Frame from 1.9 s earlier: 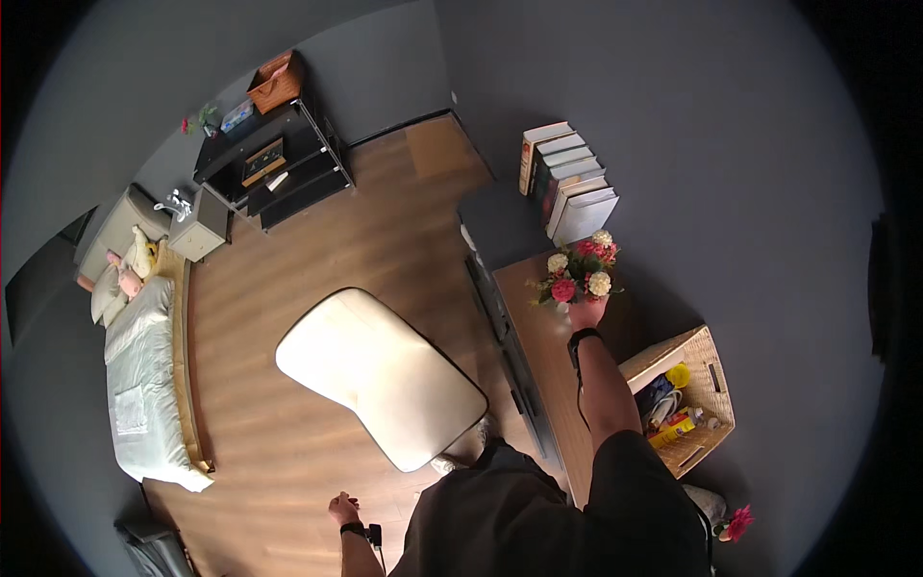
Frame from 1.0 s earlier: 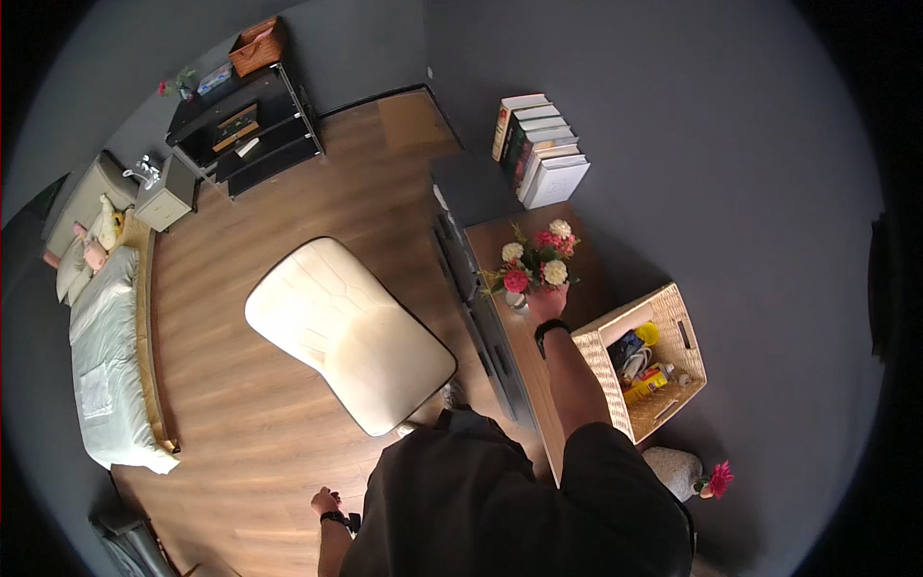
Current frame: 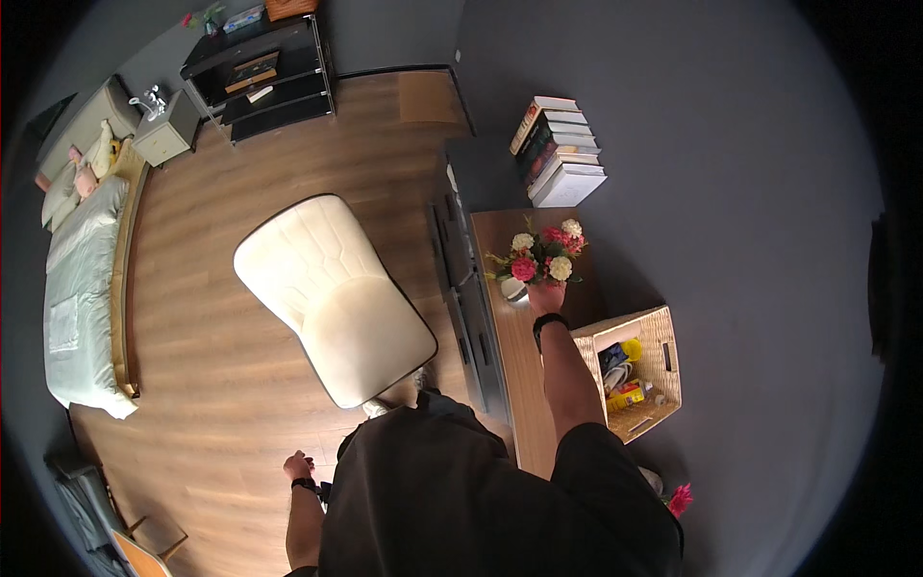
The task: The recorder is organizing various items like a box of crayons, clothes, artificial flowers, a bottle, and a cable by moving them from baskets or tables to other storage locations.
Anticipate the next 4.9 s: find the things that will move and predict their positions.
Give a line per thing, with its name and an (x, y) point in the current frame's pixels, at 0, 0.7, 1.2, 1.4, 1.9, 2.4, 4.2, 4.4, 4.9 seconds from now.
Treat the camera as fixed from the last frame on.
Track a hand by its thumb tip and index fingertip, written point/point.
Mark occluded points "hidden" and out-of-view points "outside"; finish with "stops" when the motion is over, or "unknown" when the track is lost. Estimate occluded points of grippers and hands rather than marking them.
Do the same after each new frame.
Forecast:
vase of pink and white artificial flowers: (535, 263) (548, 267) (488, 285) (447, 285) (328, 357) (217, 474) (133, 559) stops
left hand: (299, 449)/(303, 452) (315, 455)/(319, 458) (321, 491)/(328, 493) (321, 501)/(326, 502) (360, 567)/(365, 563) outside outside outside outside
right hand: (524, 275)/(545, 260) (543, 282)/(555, 267) (490, 316)/(499, 286) (468, 319)/(466, 296) (346, 358)/(345, 348) (237, 482)/(234, 474) (137, 562)/(135, 558) stops

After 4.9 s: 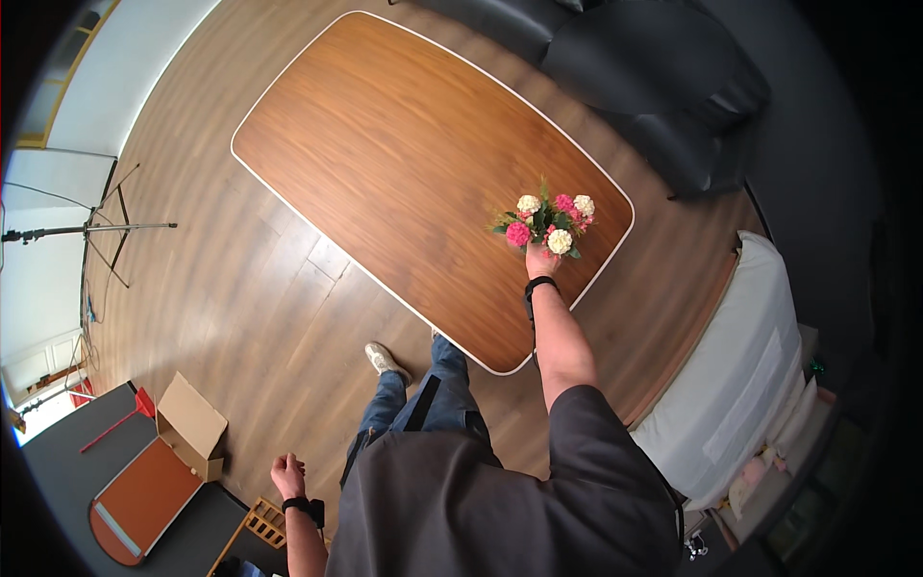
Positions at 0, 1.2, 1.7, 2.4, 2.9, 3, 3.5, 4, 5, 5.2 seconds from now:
left hand: (290, 453)/(295, 457) (417, 522)/(422, 522) (423, 553)/(424, 552) (419, 554)/(423, 551) outside outside outside outside outside outside
right hand: (528, 232)/(543, 228) (369, 355)/(372, 355) (276, 438)/(280, 433) (301, 531)/(298, 526) (320, 563)/(321, 562) outside/(332, 576) outside stops

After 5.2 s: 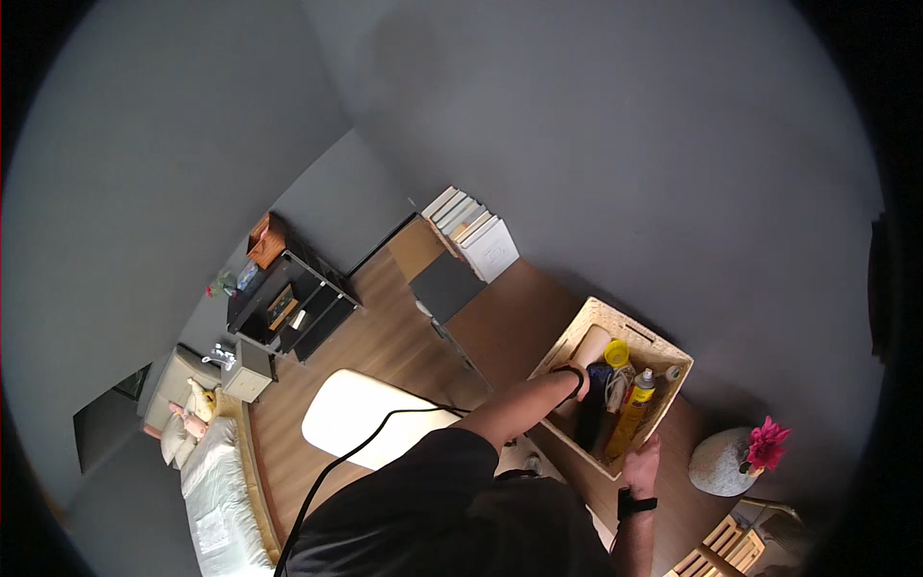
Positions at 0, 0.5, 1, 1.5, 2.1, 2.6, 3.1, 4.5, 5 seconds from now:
beige clutch bag: (583, 358) (588, 362) (578, 372) (581, 367) (568, 364) (591, 366) (581, 371) (567, 368) (526, 320)
left hand: (575, 399)/(570, 384) (576, 389)/(572, 377) (581, 377)/(570, 363) (577, 384)/(566, 368) (559, 406)/(547, 377) (561, 395)/(537, 370) (574, 414)/(564, 373) (570, 358)/(554, 345) (482, 333)/(484, 320)

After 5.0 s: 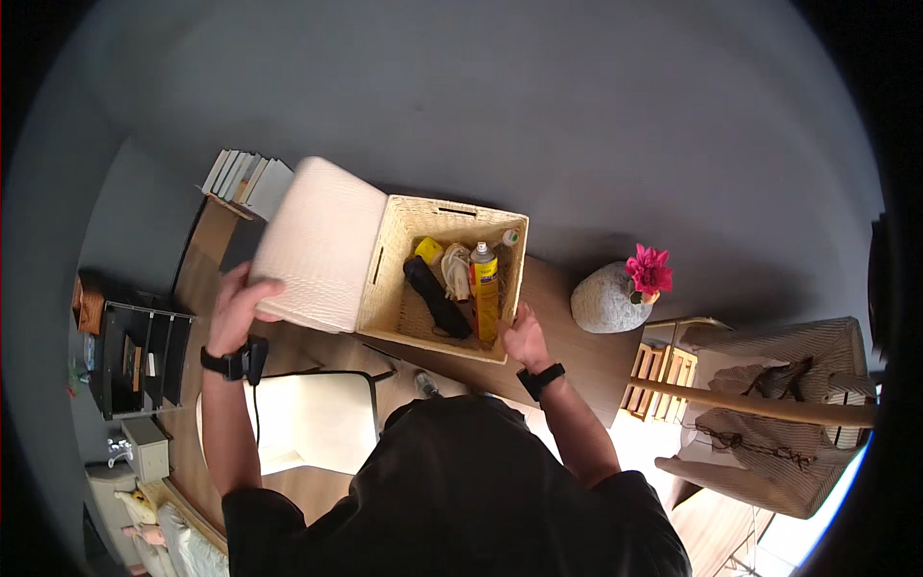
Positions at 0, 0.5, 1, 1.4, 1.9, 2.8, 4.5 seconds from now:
beige clutch bag: (317, 245) (310, 275) (350, 284) (346, 292) stops
clear water bottle with green label: (508, 241) (508, 241) (508, 241) hidden hidden (387, 323) outside
left hand: (277, 282)/(277, 267) (311, 305)/(300, 297) (354, 326)/(329, 311) (347, 346)/(322, 333) (339, 363)/(317, 353) (407, 354)/(369, 307) outside
right hand: (500, 321)/(511, 305) (504, 323)/(513, 307) (510, 309)/(527, 287) (500, 242)/(501, 235) (506, 243)/(509, 239) (409, 312)/(420, 285) outside

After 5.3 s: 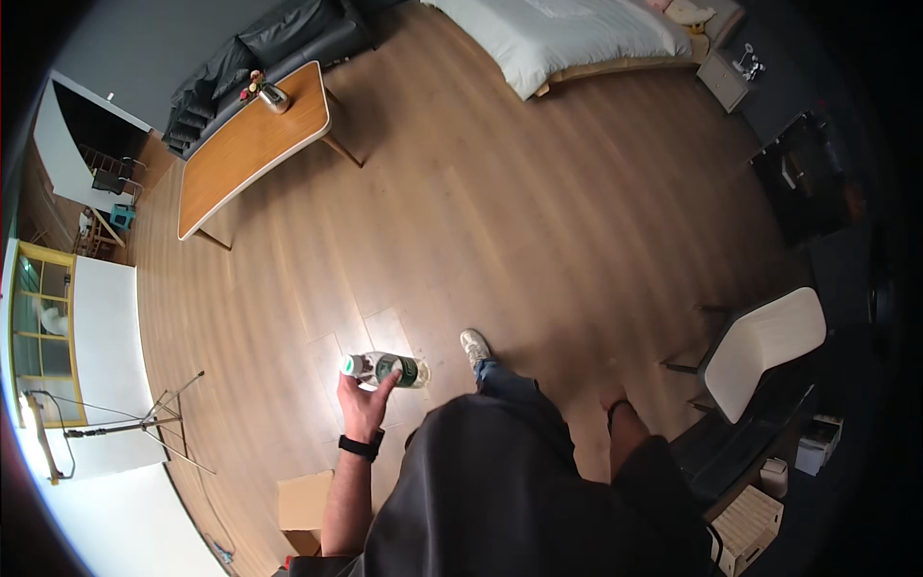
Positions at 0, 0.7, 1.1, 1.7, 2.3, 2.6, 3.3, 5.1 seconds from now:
clear water bottle with green label: (387, 371) (227, 205) (224, 175) (218, 142) (237, 132) (241, 128) (239, 126) hidden
left hand: (395, 374)/(367, 363) (224, 203)/(205, 201) (221, 170)/(209, 169) (214, 139)/(206, 132) (234, 128)/(228, 127) (236, 123)/(230, 123) (236, 165)/(232, 168) (441, 167)/(437, 166)
right hand: (603, 389)/(602, 390) (365, 199)/(368, 201) (304, 161)/(308, 162) (228, 128)/(232, 128) (232, 132)/(236, 132) (234, 129)/(239, 128) (226, 122)/(230, 121) (381, 198)/(396, 206)

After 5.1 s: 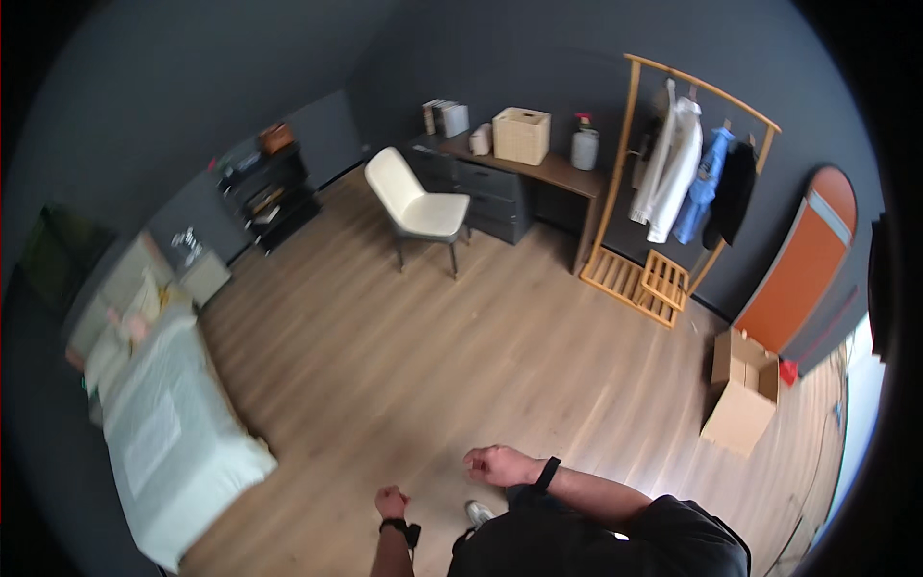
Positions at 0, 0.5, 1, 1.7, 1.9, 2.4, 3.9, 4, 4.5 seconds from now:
left hand: (396, 487)/(396, 491) (397, 426)/(388, 424) (450, 317)/(449, 326) (490, 227)/(488, 231) (493, 197)/(492, 200) (465, 182)/(468, 184) (499, 128)/(498, 128) stops
right hand: (472, 469)/(471, 457) (500, 351)/(500, 348) (531, 249)/(531, 249) (556, 169)/(558, 172) (544, 155)/(545, 157) (544, 125)/(544, 126) (552, 136)/(554, 138) (552, 136)/(554, 139) (539, 119)/(543, 116)

